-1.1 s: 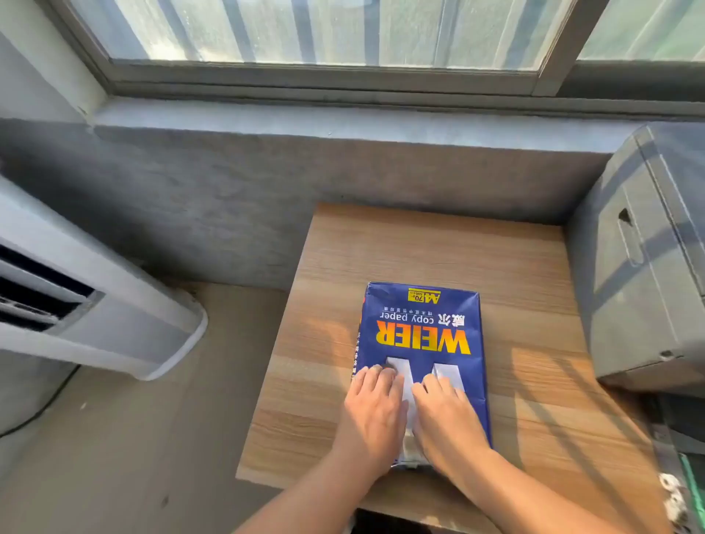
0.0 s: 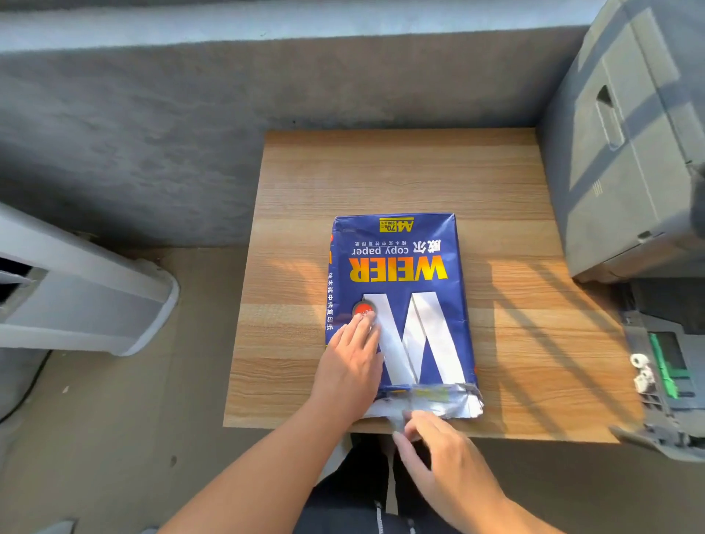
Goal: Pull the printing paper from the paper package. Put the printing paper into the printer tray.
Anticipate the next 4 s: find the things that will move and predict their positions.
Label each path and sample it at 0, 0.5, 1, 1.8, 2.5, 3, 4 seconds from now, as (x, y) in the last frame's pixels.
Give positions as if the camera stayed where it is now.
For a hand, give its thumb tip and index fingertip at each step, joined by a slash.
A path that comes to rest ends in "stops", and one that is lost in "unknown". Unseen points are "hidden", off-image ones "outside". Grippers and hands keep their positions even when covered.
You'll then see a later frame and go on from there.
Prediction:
blue copy paper package: (399, 312) (399, 312) (399, 312) (409, 319) (412, 325) (404, 295) (398, 303)
stack of white paper: hidden hidden hidden (417, 447) (400, 493) (432, 454) outside
left hand: (379, 355)/(373, 327) (378, 358)/(374, 327) (371, 364)/(368, 327) (367, 362)/(366, 328) (371, 366)/(366, 327) (390, 383)/(370, 346) outside
right hand: (400, 439)/(408, 448) (459, 395)/(469, 382) (453, 387)/(456, 387) (491, 481)/(480, 460) (465, 522)/(464, 494) (488, 456)/(476, 434) outside

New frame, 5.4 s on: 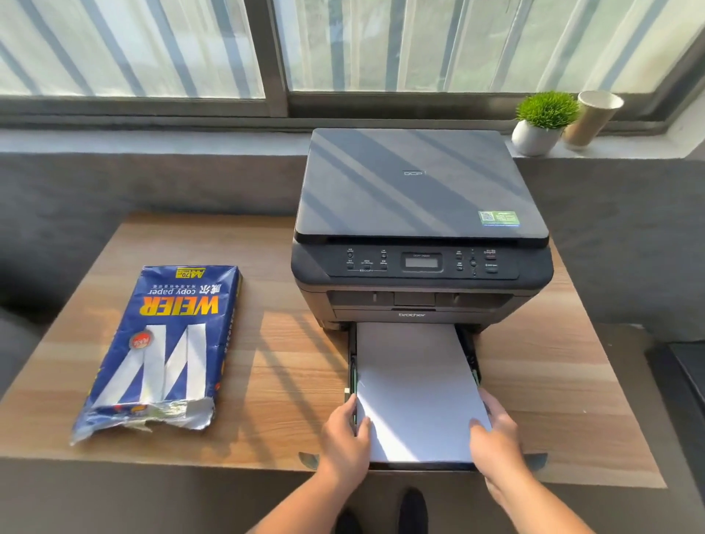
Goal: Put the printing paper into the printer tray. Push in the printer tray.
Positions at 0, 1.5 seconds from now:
stack of white paper: (416, 391) (418, 371)
left hand: (366, 419)/(352, 397) (391, 444)/(388, 418)
right hand: (476, 427)/(475, 392) (479, 441)/(482, 451)

